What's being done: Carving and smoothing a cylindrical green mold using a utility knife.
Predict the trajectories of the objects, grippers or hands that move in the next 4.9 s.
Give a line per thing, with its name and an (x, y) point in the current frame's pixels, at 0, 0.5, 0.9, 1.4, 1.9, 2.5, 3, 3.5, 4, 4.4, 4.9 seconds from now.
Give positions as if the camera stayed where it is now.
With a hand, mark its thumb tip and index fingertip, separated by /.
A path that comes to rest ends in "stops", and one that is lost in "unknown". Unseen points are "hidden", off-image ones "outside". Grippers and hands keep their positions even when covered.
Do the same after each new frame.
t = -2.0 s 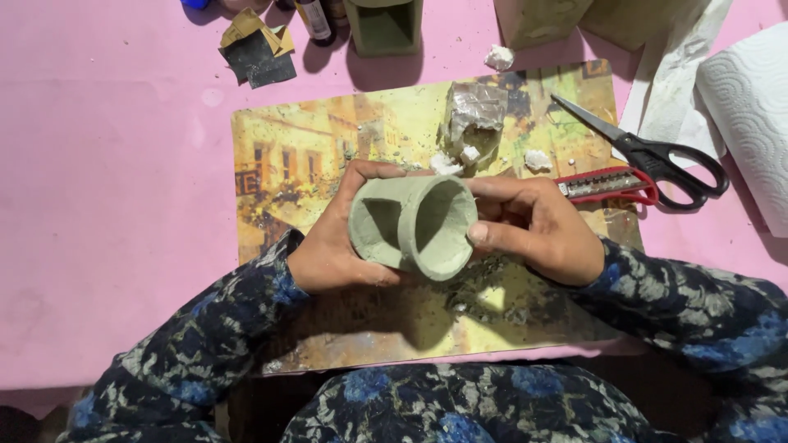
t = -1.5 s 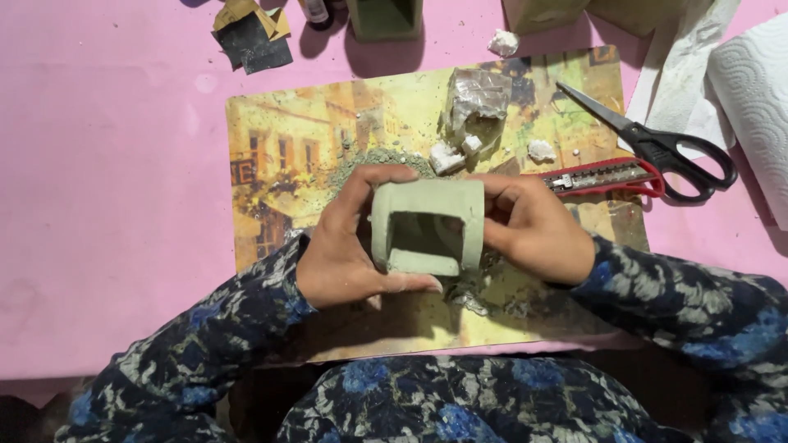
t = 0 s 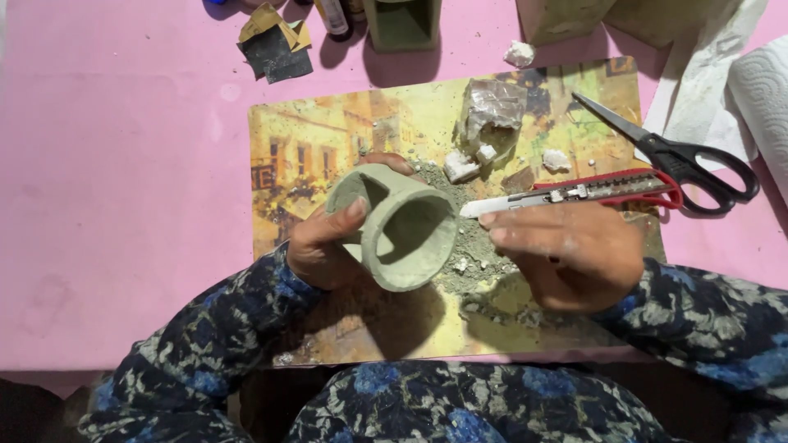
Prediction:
green cylindrical mold with side window: (393, 226) (403, 233) (429, 239) (427, 232) (432, 236) (431, 233) (434, 234) (410, 215) (412, 219) (406, 215) (406, 228)
red utility knife: (576, 194) (576, 194) (576, 194) (576, 194) (576, 194) (576, 194) (576, 194) (576, 194) (576, 194) (557, 209) (568, 192)
left hand: (358, 200)/(402, 165) (367, 205)/(416, 178) (432, 310)/(416, 193) (438, 294)/(410, 188) (439, 300)/(412, 198) (440, 296)/(413, 187) (444, 293)/(411, 193) (423, 282)/(386, 170) (415, 284)/(396, 162) (380, 257)/(406, 158) (318, 190)/(410, 171)
right hand: (509, 244)/(498, 233) (458, 310)/(442, 264) (479, 292)/(424, 261) (479, 265)/(416, 239) (488, 286)/(434, 264) (479, 285)/(431, 256) (466, 292)/(420, 260) (483, 260)/(487, 233) (500, 232)/(492, 204) (562, 225)/(557, 185) (572, 221)/(559, 186)

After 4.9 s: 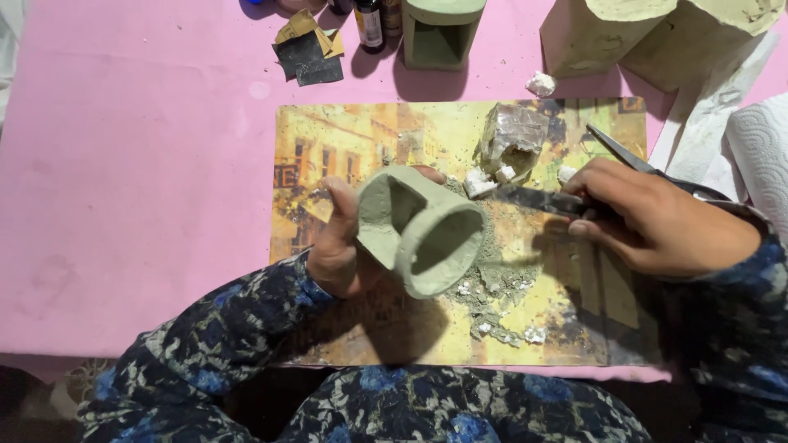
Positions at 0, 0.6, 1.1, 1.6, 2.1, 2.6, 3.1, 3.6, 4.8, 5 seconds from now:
red utility knife: (573, 207) (562, 232) (509, 233) (447, 220) (447, 226) (444, 231) (440, 231) (443, 235) hidden hidden
left hand: (340, 185)/(426, 175) (351, 184)/(408, 169) (394, 219)/(417, 175) (403, 212)/(415, 178) (409, 222)/(416, 179) (406, 223)/(412, 176) (404, 219)/(410, 175) (408, 222)/(415, 177) stops
right hand: (574, 235)/(563, 201) (583, 252)/(569, 219) (525, 269)/(476, 234) (488, 263)/(454, 236) (498, 262)/(464, 237) (491, 268)/(468, 248) (476, 262)/(455, 247) (478, 265)/(457, 252) (475, 267)/(453, 255) (478, 272)/(433, 249)

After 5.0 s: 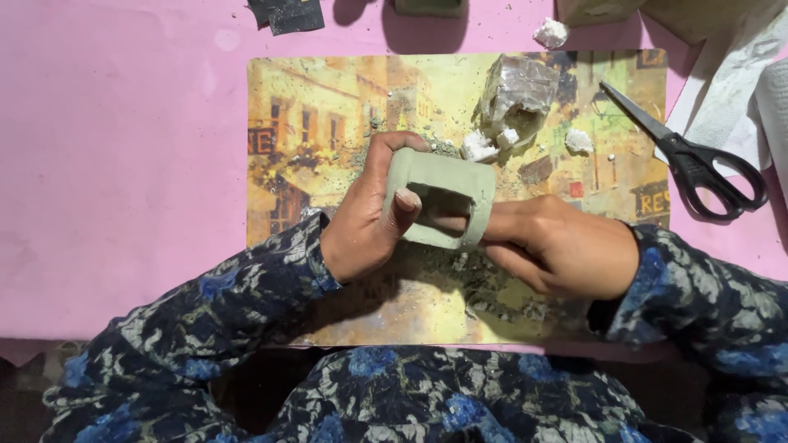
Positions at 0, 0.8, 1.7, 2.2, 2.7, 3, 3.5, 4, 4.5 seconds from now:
left hand: (415, 197)/(424, 148) (404, 192)/(424, 149) (398, 193)/(422, 147) (404, 197)/(420, 149) (399, 194)/(421, 148) (399, 197)/(421, 148) (400, 199)/(424, 149) (397, 196)/(420, 145) (394, 195)/(417, 147)
right hand: (488, 252)/(439, 226) (487, 249)/(468, 240) (482, 245)/(462, 234) (481, 244)/(464, 234) (481, 245)/(456, 234) (483, 244)/(454, 231) (486, 246)/(459, 235) stops

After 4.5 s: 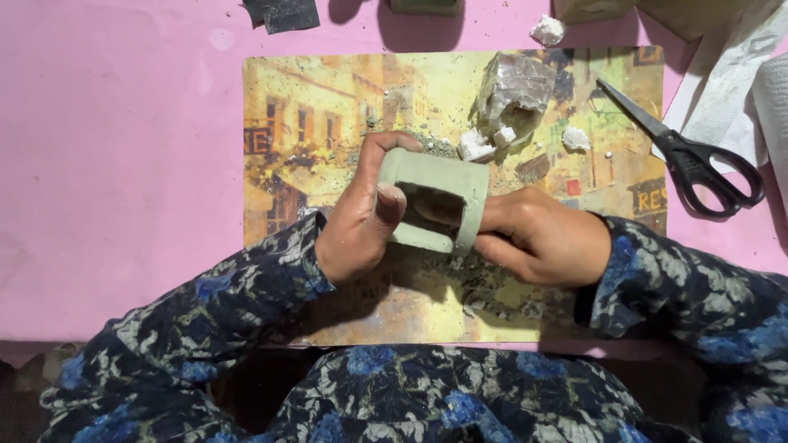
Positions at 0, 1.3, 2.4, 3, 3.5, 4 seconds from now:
right hand: (478, 244)/(458, 238) (479, 252)/(466, 243) (484, 251)/(454, 223) (493, 253)/(469, 235) (477, 242)/(451, 231) (477, 252)/(452, 241)

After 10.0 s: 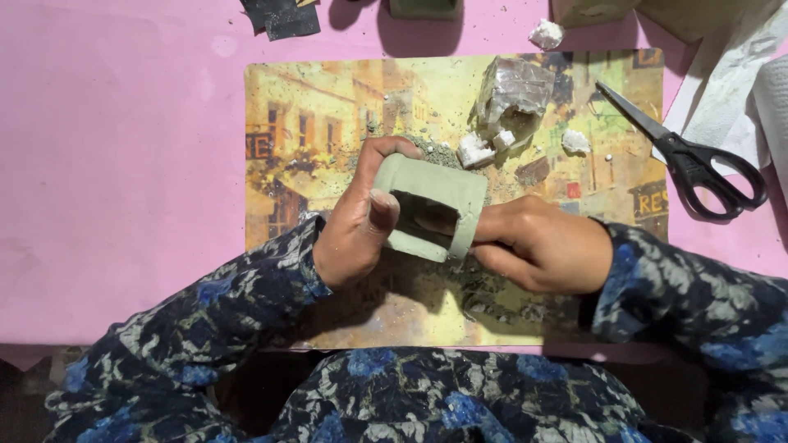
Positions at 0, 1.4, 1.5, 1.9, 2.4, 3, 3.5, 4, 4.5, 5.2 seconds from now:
green cylindrical mold with side window: (428, 208) (431, 196) (437, 184) (423, 170) (417, 171) (456, 179) (469, 184) (489, 180) (470, 204) (475, 240)
red utility knife: hidden hidden hidden hidden (505, 175) (608, 192) stops
left hand: (385, 202)/(415, 154) (404, 196)/(407, 138) (433, 223)/(407, 143) (426, 207)/(448, 205) (342, 125)/(401, 103) (469, 255)/(442, 115) (498, 227)/(454, 98) (478, 256)/(461, 141) (473, 288)/(438, 110) (462, 305)/(494, 164)
right hand: (479, 254)/(458, 247) (501, 250)/(471, 223) (508, 240)/(482, 210) (518, 225)/(467, 172) (525, 200)/(493, 143) (642, 171)/(594, 51) (521, 274)/(502, 139) (528, 236)/(516, 88) (528, 201)/(488, 196) (551, 301)/(482, 255)

